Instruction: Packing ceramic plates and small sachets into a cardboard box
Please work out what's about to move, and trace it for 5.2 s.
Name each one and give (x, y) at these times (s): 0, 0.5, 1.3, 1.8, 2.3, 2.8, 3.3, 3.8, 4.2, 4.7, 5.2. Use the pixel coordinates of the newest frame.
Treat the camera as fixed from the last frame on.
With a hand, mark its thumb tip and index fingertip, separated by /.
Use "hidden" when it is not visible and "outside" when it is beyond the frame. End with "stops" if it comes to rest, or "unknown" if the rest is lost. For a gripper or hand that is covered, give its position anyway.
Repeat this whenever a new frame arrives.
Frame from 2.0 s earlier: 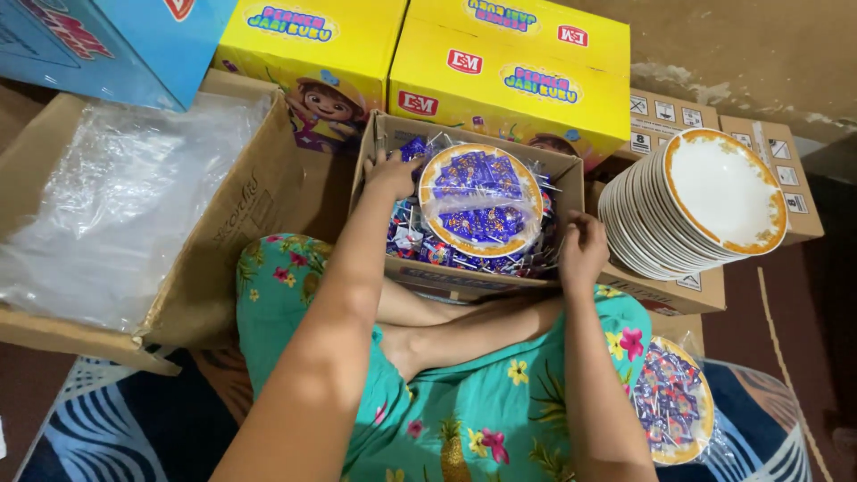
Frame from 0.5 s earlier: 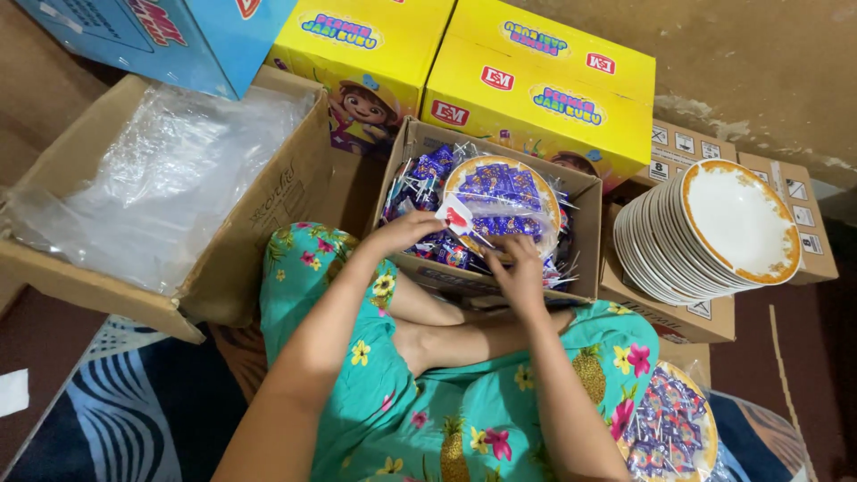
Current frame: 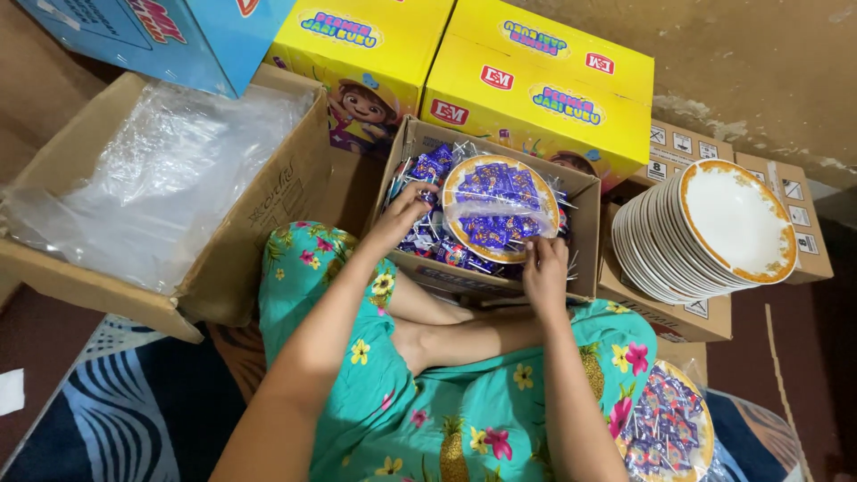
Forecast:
purple lollipop sachet: (501, 233) (481, 226) (478, 226) hidden hidden hidden hidden hidden hidden hidden hidden
purple lollipop sachet: (428, 195) (426, 202) (425, 204) (447, 217) (505, 237) (496, 229) (502, 229) (502, 229) (502, 229) hidden hidden
purple lollipop sachet: hidden hidden hidden hidden hidden hidden (446, 160) (448, 166) (439, 165) (432, 195) (433, 203)
left hand: (428, 205)/(440, 183) (422, 206)/(429, 183) (423, 208)/(422, 184) (432, 217)/(425, 208) (428, 199)/(431, 197) (400, 182)/(405, 180) (438, 171)/(442, 155) (443, 180)/(441, 168) (437, 172)/(428, 161) (444, 192)/(430, 194) (434, 193)/(429, 195)
right hand: (531, 244)/(529, 241) (465, 243)/(484, 222) (483, 235)/(488, 220) (459, 247)/(464, 238) (530, 257)/(533, 257) (517, 239)/(516, 235) (592, 240)/(592, 233) (589, 239)/(587, 232) (585, 244)/(581, 237) (544, 273)/(547, 265) (589, 245)/(593, 244)

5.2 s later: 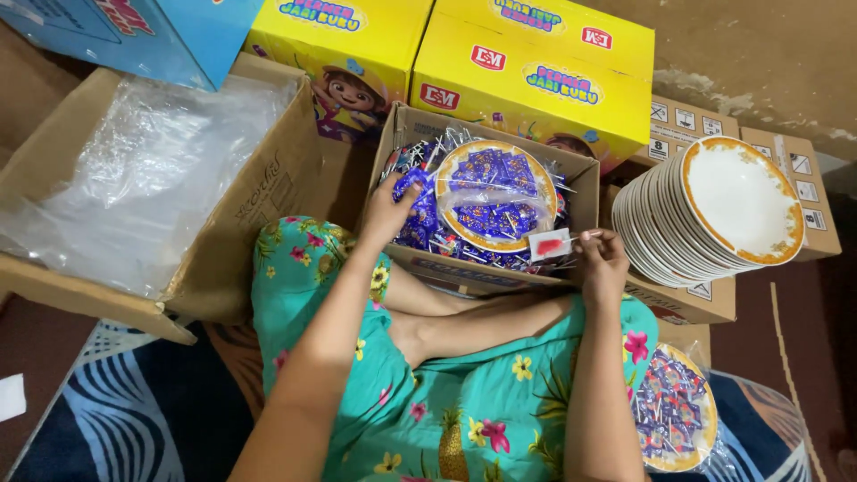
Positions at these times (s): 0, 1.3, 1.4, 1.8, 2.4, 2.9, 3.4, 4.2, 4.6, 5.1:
purple lollipop sachet: (549, 244) (514, 224) (506, 231) (500, 220) (485, 207) hidden hidden hidden hidden hidden
purple lollipop sachet: (420, 195) (416, 195) (417, 196) (418, 197) (417, 195) (417, 195) (423, 198) (432, 235) (511, 223) (501, 221)
purple lollipop sachet: (410, 181) (400, 177) (400, 179) (400, 180) (401, 180) (402, 183) (408, 185) (423, 203) (415, 193) (427, 201)
left hand: (420, 186)/(416, 187) (411, 177)/(405, 179) (411, 178)/(403, 178) (410, 179)/(401, 179) (410, 179)/(401, 178) (412, 182)/(402, 181) (415, 187)/(409, 182) (427, 215)/(429, 194) (417, 200)/(416, 184) (415, 202)/(415, 188)
right hand: (584, 233)/(589, 233) (532, 230)/(543, 229) (525, 241)/(532, 245) (523, 228)/(520, 223) (461, 219)/(464, 208) (456, 222)/(463, 211) (473, 221)/(484, 207) (468, 248)/(472, 246) (526, 251)/(534, 253) (515, 215)/(519, 215)

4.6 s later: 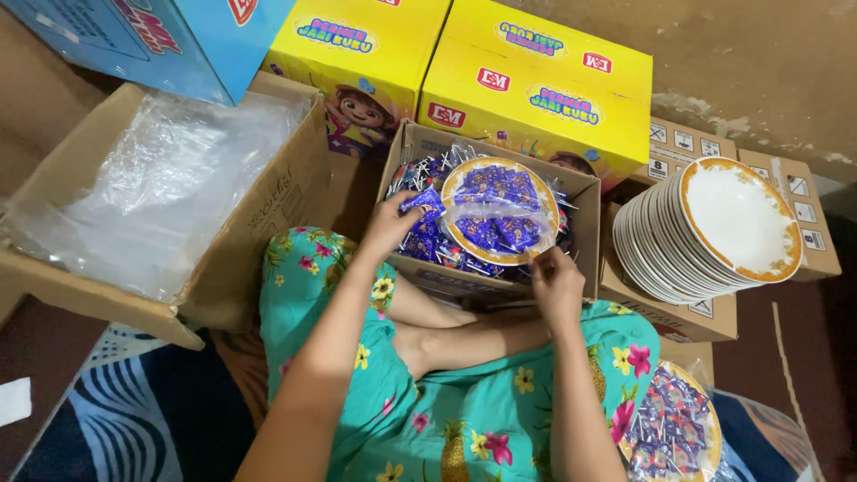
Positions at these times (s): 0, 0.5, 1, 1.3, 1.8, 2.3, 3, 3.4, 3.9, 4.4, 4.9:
purple lollipop sachet: (423, 205) (435, 213) (448, 237) (465, 244) (481, 233) (488, 232) hidden hidden hidden hidden hidden
purple lollipop sachet: hidden hidden hidden hidden hidden (427, 225) (424, 204) (425, 202) (427, 204) (433, 209) (477, 229)
purple lollipop sachet: hidden hidden hidden hidden hidden hidden hidden (526, 258) (508, 232) (507, 232) (516, 234)
left hand: (425, 211)/(425, 196) (423, 213)/(423, 200) (437, 233)/(434, 219) (436, 223)/(436, 215) (413, 206)/(415, 197) (424, 232)/(433, 211) (420, 209)/(417, 198) (421, 215)/(419, 197) (422, 215)/(422, 197) (427, 218)/(429, 196) (467, 234)/(471, 215)
right hand: (530, 263)/(538, 265) (520, 228)/(524, 228) (475, 262)/(478, 257) (495, 261)/(496, 256) (496, 236)/(499, 234) (519, 234)/(520, 229) (530, 273)/(538, 268) (540, 263)/(548, 256) (518, 239)/(522, 228) (499, 251)/(506, 240) (509, 265)/(513, 262)

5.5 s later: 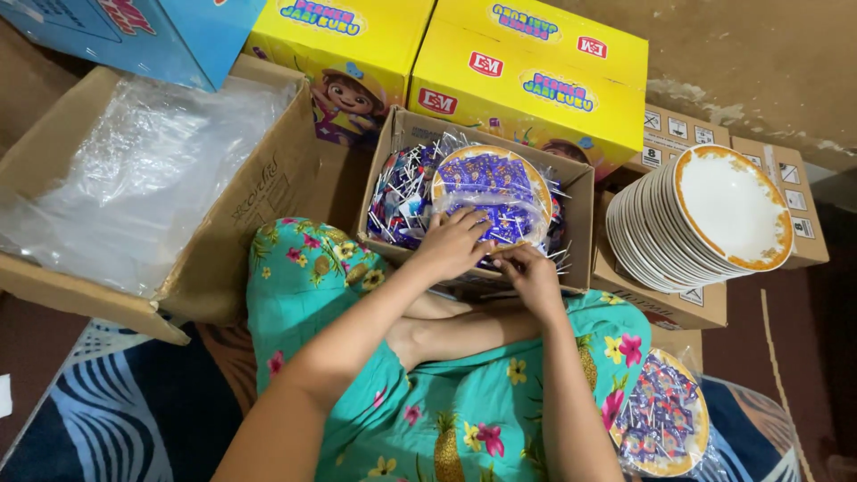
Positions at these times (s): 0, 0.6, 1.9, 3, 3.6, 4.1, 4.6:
purple lollipop sachet: hidden hidden (423, 221) (473, 219) stops
purple lollipop sachet: hidden hidden (520, 244) (512, 224) stops
left hand: (494, 241)/(490, 226) (410, 249)/(412, 246) (414, 228)/(423, 203) (454, 244)/(474, 232) (404, 202)/(426, 204) (407, 227)/(411, 242) (411, 231)/(423, 228)
right hand: (493, 262)/(495, 258) (519, 260)/(521, 256) (533, 239)/(534, 234) (534, 247)/(540, 230) (556, 261)/(559, 252) (515, 261)/(523, 255) (512, 262)/(528, 242)

